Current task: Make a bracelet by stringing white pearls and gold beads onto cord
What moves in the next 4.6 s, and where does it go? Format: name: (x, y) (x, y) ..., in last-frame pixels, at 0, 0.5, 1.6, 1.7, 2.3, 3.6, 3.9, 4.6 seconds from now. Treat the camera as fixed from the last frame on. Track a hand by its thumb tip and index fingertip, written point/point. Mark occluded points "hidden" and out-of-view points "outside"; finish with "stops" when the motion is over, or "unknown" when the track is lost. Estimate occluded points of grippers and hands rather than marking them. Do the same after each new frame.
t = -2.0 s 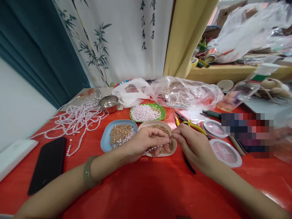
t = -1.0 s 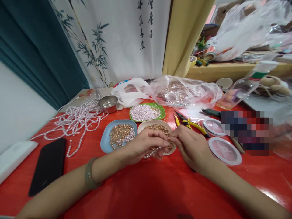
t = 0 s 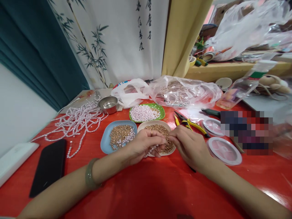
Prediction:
pearl and gold bead bracelet strand: (152, 149) (154, 152) (157, 151) (155, 154) (156, 156) (155, 149) (155, 145) (156, 145)
left hand: (168, 142)/(165, 143) (168, 140)/(172, 143) (166, 136)/(166, 134) (165, 132)/(166, 131) (166, 133)/(173, 136) (165, 133)/(173, 143) (165, 132)/(173, 144) (166, 138)/(171, 143)
right hand: (171, 136)/(169, 141) (173, 132)/(170, 136) (177, 136)/(171, 133) (170, 146)/(161, 144) (169, 150)/(160, 145) (170, 135)/(163, 138) (172, 133)/(172, 140) (175, 134)/(172, 140)

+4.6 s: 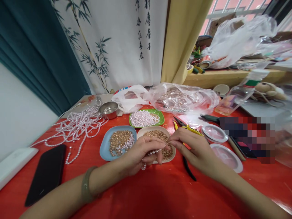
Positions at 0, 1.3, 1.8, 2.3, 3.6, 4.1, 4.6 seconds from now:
pearl and gold bead bracelet strand: (154, 152) (147, 160) (142, 162) (141, 161) (146, 168) (145, 167) hidden
left hand: (165, 145)/(169, 150) (167, 146)/(172, 151) (163, 139)/(166, 144) (161, 138)/(165, 141) (167, 144)/(175, 141) (167, 143)/(174, 141) (166, 144)/(173, 149)
right hand: (173, 140)/(170, 146) (174, 138)/(170, 143) (196, 128)/(195, 127) (180, 166)/(188, 148) (193, 176)/(175, 162) (188, 175)/(176, 160) (188, 174)/(176, 158)

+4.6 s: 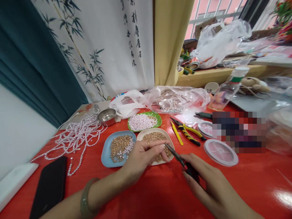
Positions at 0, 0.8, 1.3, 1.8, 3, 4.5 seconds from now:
pearl and gold bead bracelet strand: hidden hidden (151, 153) (156, 158) (157, 167) (156, 154)
black-handled pliers: (185, 165) (188, 165) (195, 151) (185, 153) (185, 161) (185, 161)
left hand: (163, 144)/(171, 149) (165, 147)/(173, 145) (160, 142)/(167, 135) (164, 146)/(165, 132) (170, 160)/(172, 152) (161, 141)/(160, 136)
right hand: (186, 170)/(174, 157) (189, 168)/(176, 161) (194, 156)/(194, 149) (184, 158)/(183, 148) (178, 151)/(182, 166) unknown

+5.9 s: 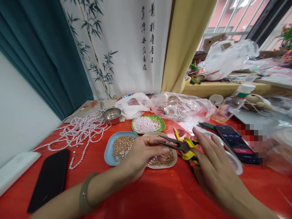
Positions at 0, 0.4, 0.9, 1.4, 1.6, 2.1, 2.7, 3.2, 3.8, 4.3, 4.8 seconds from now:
pearl and gold bead bracelet strand: (151, 160) (150, 160) (149, 161) (148, 161) (146, 161) (153, 156) (159, 163) (157, 162) (160, 164) (164, 164) (159, 164)
yellow and black pliers: (187, 150) (187, 154) (189, 155) (180, 149) (177, 150) (184, 133) (190, 132) stops
yellow tweezers: (177, 135) (177, 135) (177, 135) (177, 135) (177, 135) (177, 135) (177, 135) (177, 135) (177, 130) (198, 129) hidden
left hand: (171, 150)/(172, 144) (173, 157)/(175, 145) (173, 160)/(175, 147) (169, 150)/(172, 143) (166, 146)/(168, 142) (163, 143)/(164, 139) (164, 148)/(165, 135) (164, 147)/(165, 134) (169, 155)/(173, 143) (171, 152)/(175, 142) (173, 154)/(172, 139)
right hand: (197, 159)/(187, 152) (197, 160)/(188, 157) (199, 158)/(193, 159) (189, 153)/(182, 154) (186, 159)/(177, 156) (186, 137)/(189, 138) (186, 157)/(186, 159) (188, 166)/(190, 156) (180, 134)/(180, 136) (188, 134)/(182, 133) (175, 149)/(178, 154)

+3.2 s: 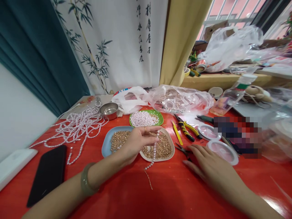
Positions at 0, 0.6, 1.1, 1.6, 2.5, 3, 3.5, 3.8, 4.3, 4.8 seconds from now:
pearl and gold bead bracelet strand: (155, 155) (157, 157) (160, 157) (155, 157) (161, 148) (163, 150) (162, 148) (147, 163) (142, 162) (148, 147)
yellow tweezers: (177, 134) (174, 124) (190, 122) (187, 135) (186, 140) (188, 140) (188, 141) (191, 137) (190, 133) (174, 130)
left hand: (161, 140)/(162, 128) (166, 148)/(171, 136) (168, 145)/(173, 135) (170, 146)/(170, 132) (170, 148)/(170, 148) (171, 151)/(171, 151) (169, 145)/(166, 143) (168, 145)/(167, 144) (165, 138)/(170, 147) (161, 134)/(167, 133)
right hand: (185, 157)/(187, 148) (178, 127)/(178, 129) (186, 126)/(180, 125) (172, 141)/(175, 147) (170, 148)/(173, 149) (172, 149)/(175, 151) (173, 147)/(170, 149) (177, 140)/(174, 145) (177, 134)/(175, 139) (176, 132)/(173, 131)

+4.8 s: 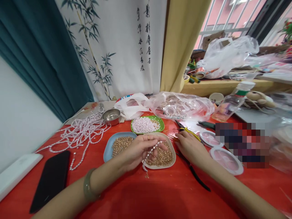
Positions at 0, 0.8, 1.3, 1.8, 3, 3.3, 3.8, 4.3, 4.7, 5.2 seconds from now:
pearl and gold bead bracelet strand: (149, 154) (158, 150) (156, 157) (155, 160) (160, 159) stops
yellow tweezers: (175, 137) (178, 138) (178, 138) (178, 138) (178, 138) (178, 138) (181, 133) (182, 133) (183, 135) (185, 138)
left hand: (160, 141)/(166, 140) (140, 154)/(141, 156) (136, 155)/(139, 156) (135, 154)/(136, 154) unknown
right hand: (176, 138)/(174, 138) (181, 147)/(181, 153) (185, 152)/(183, 157) (178, 143)/(176, 143) (194, 135)/(187, 131) (186, 133)/(185, 135) (187, 139)/(182, 137) (190, 138)/(183, 135) (180, 135)/(176, 130) (175, 147)/(177, 154)

